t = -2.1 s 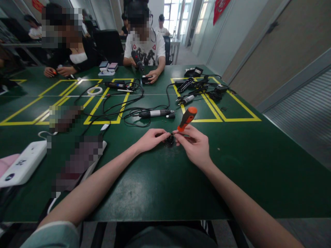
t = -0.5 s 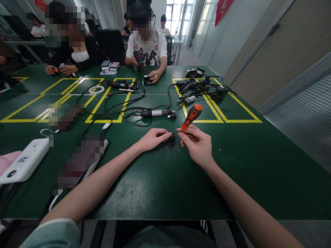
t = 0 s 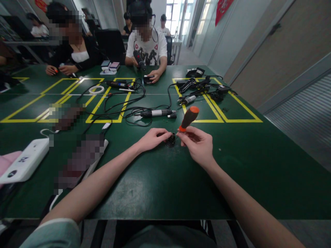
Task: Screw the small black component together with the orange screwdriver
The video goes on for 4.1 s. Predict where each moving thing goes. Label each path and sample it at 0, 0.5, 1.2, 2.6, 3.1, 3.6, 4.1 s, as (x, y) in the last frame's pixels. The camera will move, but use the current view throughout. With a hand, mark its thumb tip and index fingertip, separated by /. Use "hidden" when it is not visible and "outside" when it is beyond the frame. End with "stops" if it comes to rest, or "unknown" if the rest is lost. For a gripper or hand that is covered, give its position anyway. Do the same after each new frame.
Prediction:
left hand: (172, 134)/(167, 142) (172, 134)/(168, 142) (172, 134)/(168, 142) (162, 126)/(158, 134) (159, 131)/(157, 132) (169, 136)/(173, 133) (169, 138)/(170, 140)
right hand: (176, 134)/(177, 134) (178, 134)/(174, 133) (177, 135)/(177, 136) (179, 134)/(177, 133) (178, 132)/(178, 133) (182, 130)/(179, 132) (181, 130)/(179, 132)

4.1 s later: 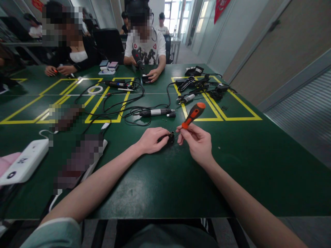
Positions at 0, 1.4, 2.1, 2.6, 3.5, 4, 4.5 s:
orange and black screwdriver: (191, 118) (187, 120) (188, 117) (188, 118) (188, 118) (186, 119) (183, 120)
left hand: (168, 138)/(170, 139) (169, 130)/(166, 136) (162, 135)/(171, 138) stops

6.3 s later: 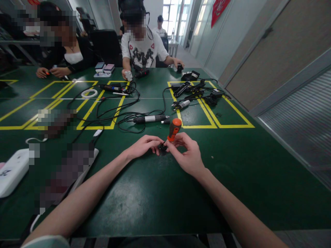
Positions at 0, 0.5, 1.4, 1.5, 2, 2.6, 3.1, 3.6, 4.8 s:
right hand: (166, 144)/(169, 141) (167, 144)/(168, 144) (168, 142)/(169, 140) (167, 142)/(171, 139) (170, 142)/(167, 142) (169, 143)/(168, 142) (168, 143)/(171, 143) (170, 142)/(169, 140) (169, 143)/(169, 135)

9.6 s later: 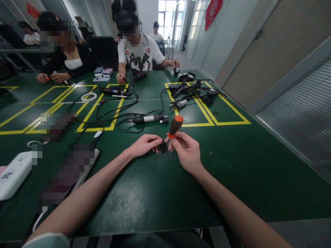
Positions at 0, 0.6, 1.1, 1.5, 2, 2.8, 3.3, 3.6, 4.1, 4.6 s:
left hand: (166, 141)/(163, 147) (166, 141)/(163, 147) (166, 141)/(163, 147) (165, 142)/(163, 147) (165, 141)/(162, 146) (166, 141)/(164, 146) (165, 141)/(163, 148) (165, 139)/(163, 140) (162, 133)/(168, 137) (171, 139)/(169, 104)
right hand: (169, 139)/(167, 137) (168, 139)/(167, 139) (168, 138)/(167, 138) (167, 139)/(167, 139) (167, 139)/(166, 139) (168, 140)/(169, 137) (167, 139)/(168, 138) (166, 139)/(170, 139) (167, 139)/(167, 137) (165, 139)/(161, 141)

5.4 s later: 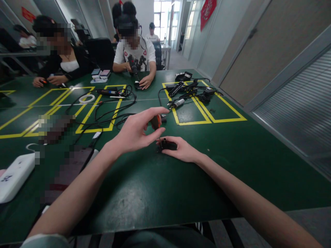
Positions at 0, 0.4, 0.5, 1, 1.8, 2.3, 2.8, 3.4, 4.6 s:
orange and black screwdriver: (157, 125) (160, 120) (158, 121) (159, 119) (161, 126) (159, 123) (159, 122) (160, 123) (163, 121)
left hand: (162, 129)/(168, 112) (162, 126)/(173, 102) (166, 126)/(170, 113) (167, 118)/(176, 109) (179, 126)/(185, 126) (168, 108)/(167, 125) (166, 104)/(174, 126) (172, 109)/(170, 118) (169, 103)/(172, 118)
right hand: (162, 151)/(155, 143) (164, 150)/(158, 140) (163, 151)/(159, 141) (163, 153)/(158, 144) (162, 150)/(161, 145) stops

